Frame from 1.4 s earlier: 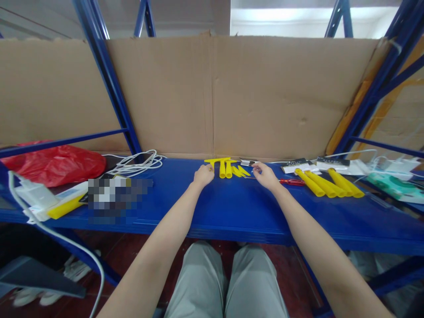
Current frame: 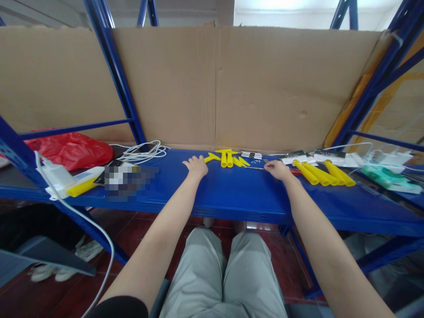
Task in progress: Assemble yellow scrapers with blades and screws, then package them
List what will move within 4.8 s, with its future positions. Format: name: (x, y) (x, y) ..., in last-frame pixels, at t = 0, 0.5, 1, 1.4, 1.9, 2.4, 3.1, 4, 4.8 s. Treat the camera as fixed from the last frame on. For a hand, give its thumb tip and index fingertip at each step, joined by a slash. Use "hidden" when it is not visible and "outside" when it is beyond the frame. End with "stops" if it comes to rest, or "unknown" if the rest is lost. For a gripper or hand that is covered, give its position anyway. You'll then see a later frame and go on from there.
yellow T-shaped scraper handle: (204, 161) (200, 165) (195, 168) (193, 175) (215, 178) stops
left hand: (203, 164)/(201, 159) (202, 164)/(203, 160) (207, 168)/(213, 160) (208, 173)/(213, 170) (229, 176)/(233, 174) (231, 176)/(233, 174) stops
right hand: (266, 167)/(263, 168) (273, 171)/(267, 171) (279, 174)/(272, 171) (277, 173)/(272, 170) (281, 173)/(276, 172) (276, 172)/(272, 170) (261, 161)/(257, 160) (267, 165)/(266, 164) (267, 167)/(274, 163)

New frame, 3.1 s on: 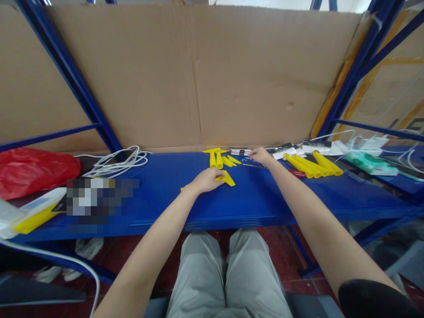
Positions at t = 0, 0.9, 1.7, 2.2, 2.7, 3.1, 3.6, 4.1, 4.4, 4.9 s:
metal scraper blade: hidden hidden (259, 160) (260, 158) (256, 155) (242, 170) (236, 173) (233, 173) stops
right hand: (251, 158)/(247, 156) (258, 161)/(257, 159) (258, 163)/(264, 158) (258, 158)/(261, 159) (254, 156)/(258, 159) (240, 172)/(247, 173) (236, 175)/(242, 177) (233, 176)/(237, 177) stops

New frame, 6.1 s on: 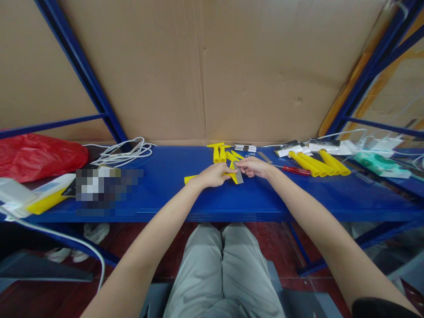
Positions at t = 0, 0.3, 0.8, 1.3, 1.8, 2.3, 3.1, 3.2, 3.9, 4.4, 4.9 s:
small yellow clamp plate: (237, 155) (237, 155) (237, 155) (237, 155) (237, 155) (237, 155) (236, 153) (238, 150) (243, 158) (238, 168) (234, 172)
left hand: (229, 177)/(238, 172) (230, 176)/(239, 170) (228, 174)/(234, 170) (227, 175)/(233, 173) (225, 173)/(232, 172) (226, 175)/(231, 169) (226, 175)/(231, 170) (226, 175)/(232, 170) (226, 175)/(232, 168) (226, 175)/(228, 167) (226, 175)/(228, 168)
right hand: (233, 164)/(240, 168) (234, 165)/(240, 166) (235, 164)/(240, 167) (240, 162)/(244, 165) (243, 162)/(245, 166) (244, 158)/(243, 160) (241, 156)/(242, 155) (244, 152)/(244, 153) (241, 150)/(248, 154) (235, 161)/(242, 164) (232, 163)/(239, 168)

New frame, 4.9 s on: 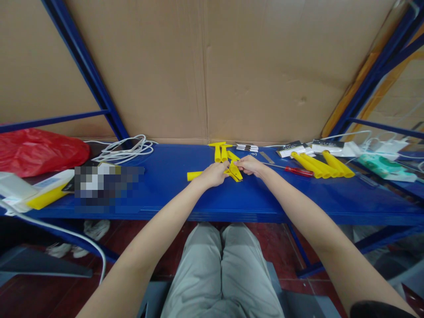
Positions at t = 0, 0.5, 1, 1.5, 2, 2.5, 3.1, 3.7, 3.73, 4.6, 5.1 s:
small silver screw: hidden hidden hidden hidden hidden hidden hidden hidden hidden (254, 160) (239, 165)
left hand: (227, 174)/(229, 167) (227, 174)/(233, 166) (228, 174)/(233, 174) (231, 173)/(235, 175) (234, 175)/(240, 168) (234, 176)/(240, 170) stops
right hand: (233, 163)/(240, 167) (233, 163)/(239, 168) (232, 163)/(238, 169) (238, 160)/(238, 160) (237, 163)/(237, 163) (245, 157)/(242, 158) (256, 157)/(250, 156) (254, 158)/(252, 160) (254, 159)/(252, 160) (254, 160)/(253, 162) (240, 164)/(239, 166)

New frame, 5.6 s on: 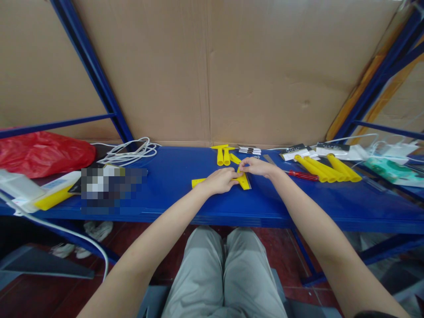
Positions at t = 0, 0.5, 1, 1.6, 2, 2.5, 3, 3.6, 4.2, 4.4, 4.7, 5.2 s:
yellow T-shaped scraper handle: (220, 181) (220, 181) (220, 182) (218, 179) (217, 180) (210, 169) (222, 170) (222, 181) (223, 184) (223, 183) (223, 182) (222, 180)
metal scraper blade: (248, 181) (248, 181) (248, 181) hidden hidden hidden (230, 143) hidden hidden hidden hidden hidden
small yellow clamp plate: (243, 180) (244, 180) (243, 181) (241, 177) (240, 176) (234, 159) (229, 147) (233, 164) (236, 165) (237, 166) (235, 163) (227, 160)
small silver screw: hidden hidden hidden hidden hidden hidden hidden hidden hidden (256, 160) (254, 156) (237, 157)
left hand: (238, 181)/(243, 176) (237, 182)/(243, 175) (237, 182)/(242, 176) (235, 177)/(238, 168) (234, 178)/(238, 168) (226, 164)/(232, 156) (232, 155)/(232, 153) (236, 170)/(237, 168) (237, 172)/(238, 170) (237, 172)/(238, 171) (236, 171)/(237, 168) (231, 167)/(232, 163)
right hand: (243, 170)/(240, 171) (243, 170)/(240, 172) (240, 170)/(239, 167) (238, 171)/(236, 166) (238, 171)/(236, 166) (263, 157)/(260, 153) (262, 160)/(258, 157) (261, 160)/(257, 159) (256, 160)/(256, 161) (257, 160)/(256, 161) (254, 157)/(253, 158) (237, 159)/(238, 159)

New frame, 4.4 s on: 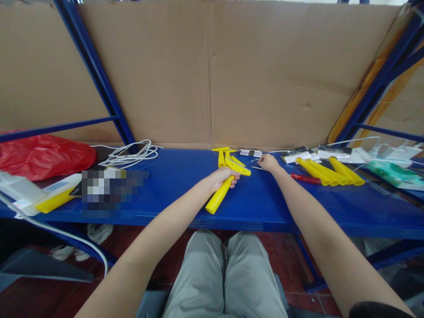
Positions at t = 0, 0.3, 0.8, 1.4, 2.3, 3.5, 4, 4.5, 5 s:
small yellow clamp plate: (238, 169) (237, 166) (229, 163) stops
red-handled screwdriver: (293, 177) (293, 177) (293, 177) (293, 177) (293, 177) (293, 177) (293, 177) (294, 176) (292, 163)
small silver screw: (258, 163) (255, 159) (239, 160) (236, 160) hidden hidden hidden hidden hidden
left hand: (239, 175)/(240, 174) (238, 174)/(238, 171) (232, 170)/(234, 166) stops
right hand: (259, 163)/(258, 164) (256, 160)/(254, 161) (238, 162)/(239, 162) (236, 162)/(237, 162) (237, 163)/(238, 161) (237, 161)/(237, 156) (275, 159)/(275, 159) (294, 178)/(294, 178) (291, 165)/(290, 163)

